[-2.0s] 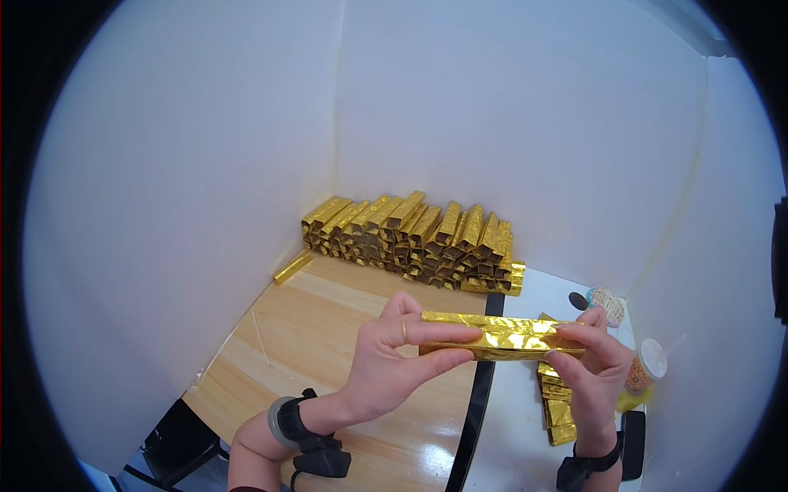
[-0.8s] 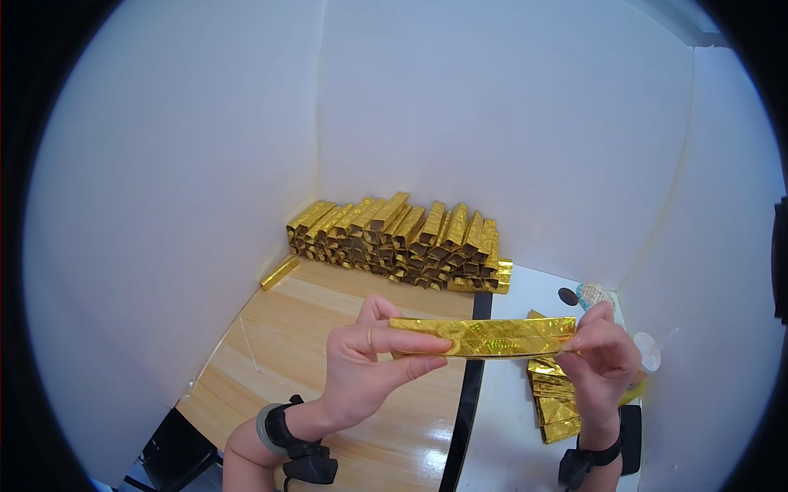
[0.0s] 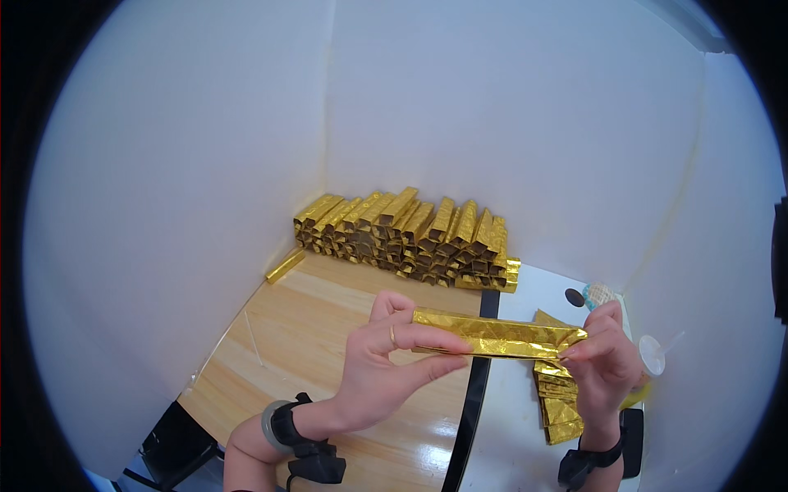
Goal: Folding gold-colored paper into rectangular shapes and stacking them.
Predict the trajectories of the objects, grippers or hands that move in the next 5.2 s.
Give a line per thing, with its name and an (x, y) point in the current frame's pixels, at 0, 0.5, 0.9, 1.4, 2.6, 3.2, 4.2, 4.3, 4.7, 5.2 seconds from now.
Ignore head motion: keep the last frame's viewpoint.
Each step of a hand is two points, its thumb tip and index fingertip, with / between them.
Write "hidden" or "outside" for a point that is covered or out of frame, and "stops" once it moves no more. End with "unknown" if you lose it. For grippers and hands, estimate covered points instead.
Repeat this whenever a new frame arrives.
folded gold paper tube: (499, 336) (492, 341) (500, 334) (471, 379) (469, 385) (430, 357) (421, 377) (420, 377) (413, 330) (412, 211)
left hand: (461, 367)/(469, 340) (460, 374)/(472, 355) (471, 376)/(430, 283) (463, 392)/(479, 354) (478, 410)/(470, 379) (422, 379)/(436, 344) (410, 397)/(427, 359) (410, 396)/(427, 360) (386, 338)/(389, 313) (411, 231)/(408, 211)
right hand: (545, 361)/(563, 358) (527, 370)/(544, 359) (534, 367)/(548, 351) (530, 386)/(540, 358) (530, 385)/(539, 350) (465, 369)/(470, 362) (444, 394)/(435, 363) (446, 393)/(435, 364) (461, 371)/(460, 340) (461, 368)/(461, 348)

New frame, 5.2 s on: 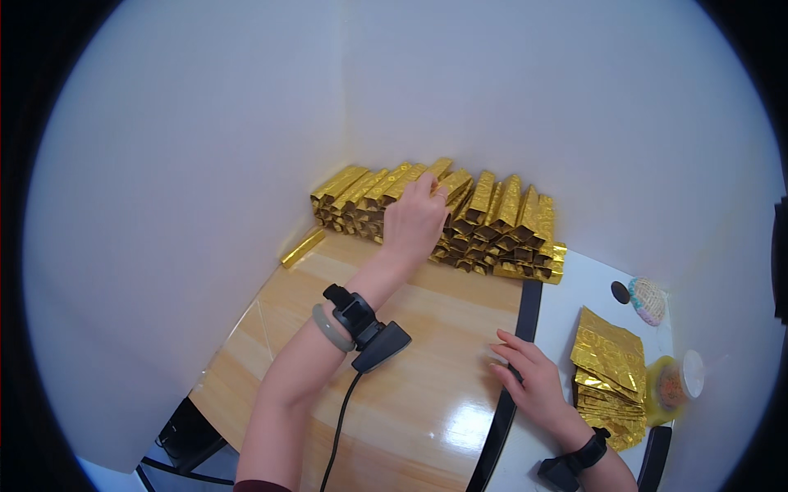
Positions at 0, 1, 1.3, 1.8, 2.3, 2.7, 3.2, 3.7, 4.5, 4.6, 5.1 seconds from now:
gold paper sheet with beige back: (609, 347) (606, 345) (608, 333) (491, 364) (447, 368) (437, 355) stops
right hand: (496, 371)/(498, 348) (583, 374)/(593, 365) (600, 353)/(602, 349) (547, 363)/(558, 329) (457, 425)/(464, 407) (464, 416)/(463, 402) (462, 409)/(470, 402) (460, 408)/(472, 401) (476, 410)/(487, 400) (489, 407)/(498, 397) (439, 470)/(477, 409)

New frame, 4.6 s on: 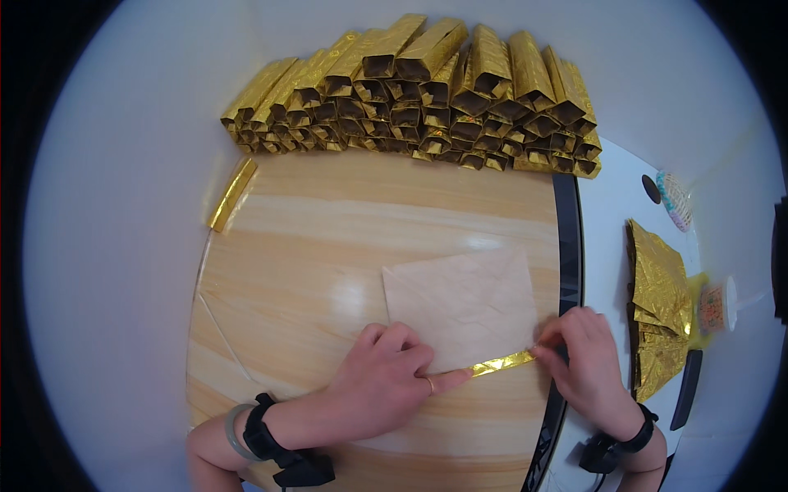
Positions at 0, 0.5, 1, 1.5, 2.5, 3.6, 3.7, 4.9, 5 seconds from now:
gold paper sheet with beige back: (458, 314) (462, 311) (463, 307) (463, 303) (460, 302) (452, 301) stops
left hand: (412, 385)/(469, 378) (425, 383)/(456, 373) (430, 374)/(432, 348) (408, 367)/(456, 371) (428, 381)/(446, 373) (451, 369)/(451, 363) (454, 369)/(453, 362) (436, 374)/(445, 362) (412, 370)/(446, 371)
right hand: (535, 358)/(546, 346) (489, 445)/(521, 363) (454, 452)/(467, 370) (486, 427)/(504, 355) (462, 431)/(494, 359) (457, 420)/(513, 337) (457, 418)/(512, 335) (496, 414)/(516, 328) (496, 413)/(516, 327)

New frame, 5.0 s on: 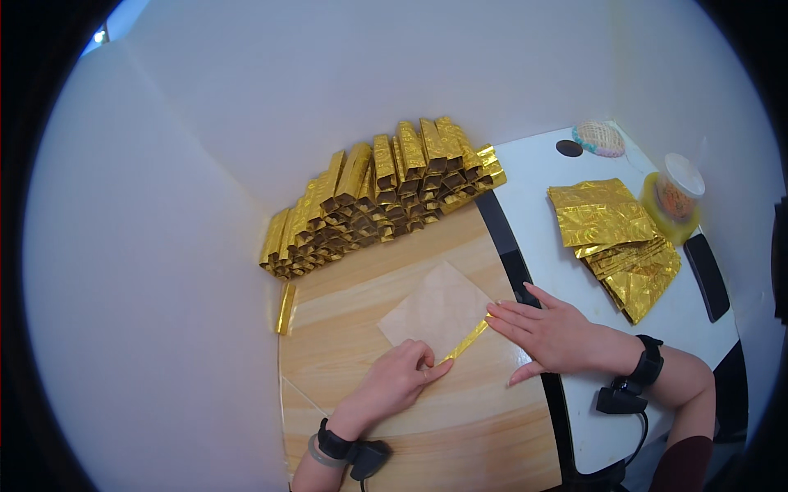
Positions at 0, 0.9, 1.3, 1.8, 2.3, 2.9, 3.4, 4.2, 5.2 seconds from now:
gold paper sheet with beige back: (437, 315) (437, 317) (437, 318) (463, 339) (458, 352) (443, 324) (444, 327) stops
left hand: (434, 376)/(457, 367) (391, 390)/(426, 383) (391, 389)/(427, 381) (403, 345)/(408, 315) (427, 349)/(429, 314) (452, 372)/(455, 358) (446, 373)/(443, 363) (446, 384)/(470, 368) (441, 389)/(463, 382)
right hand: (509, 385)/(495, 316) (464, 446)/(433, 380) (517, 379)/(498, 315) (473, 468)/(440, 417) (511, 355)/(494, 344) (488, 360)/(492, 349) (492, 346)/(500, 338) (502, 335)/(509, 324) (493, 425)/(482, 357)

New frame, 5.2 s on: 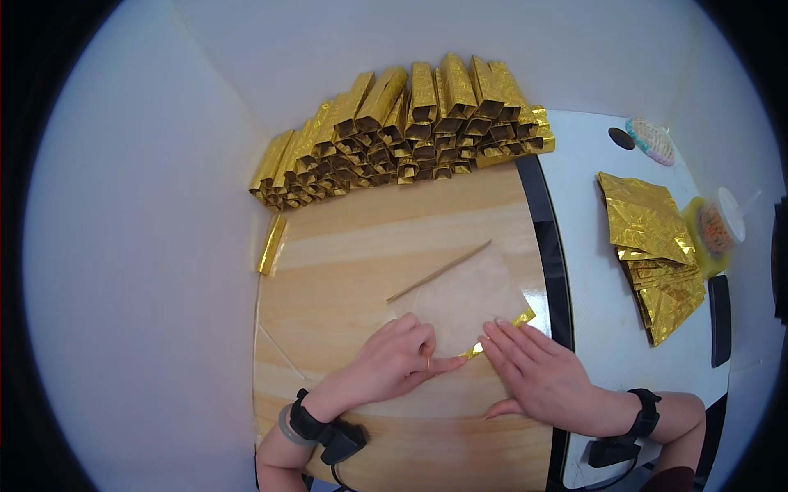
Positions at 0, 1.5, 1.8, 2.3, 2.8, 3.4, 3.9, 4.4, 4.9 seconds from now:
left hand: (438, 368)/(465, 366) (438, 377)/(461, 366) (436, 376)/(460, 367) (476, 353)/(506, 342) (433, 373)/(456, 360) (422, 383)/(430, 370) (394, 365)/(440, 374) stops
right hand: (489, 419)/(494, 342) (468, 446)/(466, 364) (507, 406)/(511, 334) (513, 397)/(527, 321) (514, 394)/(527, 323) (448, 442)/(440, 372) (487, 416)/(495, 339) (514, 394)/(526, 313) (500, 414)/(502, 328)

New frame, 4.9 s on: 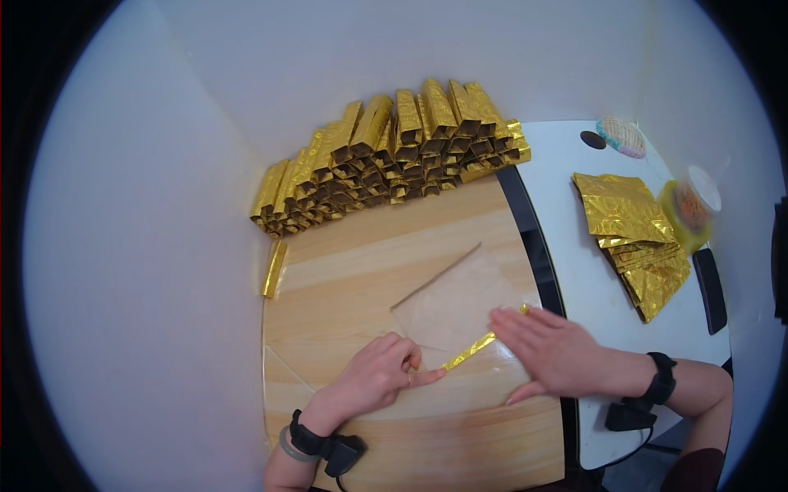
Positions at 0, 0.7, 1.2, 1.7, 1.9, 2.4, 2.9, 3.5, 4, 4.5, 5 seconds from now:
left hand: (404, 373)/(447, 377) (392, 344)/(398, 316) (431, 366)/(443, 358) (448, 376)/(450, 355) (450, 376)/(446, 358) (454, 377)/(446, 355) (450, 377)/(445, 373) (448, 378)/(446, 370) (444, 376)/(444, 365) (439, 377)/(444, 361) (449, 393)/(484, 361)
right hand: (506, 407)/(497, 327) (475, 403)/(484, 358) (525, 325)/(513, 310) (529, 343)/(507, 329) (530, 343)/(513, 330) (527, 337)/(507, 330) (531, 339)/(520, 334) (524, 347)/(521, 337) (517, 346)/(515, 330) (522, 341)/(523, 327) (537, 364)/(506, 344)

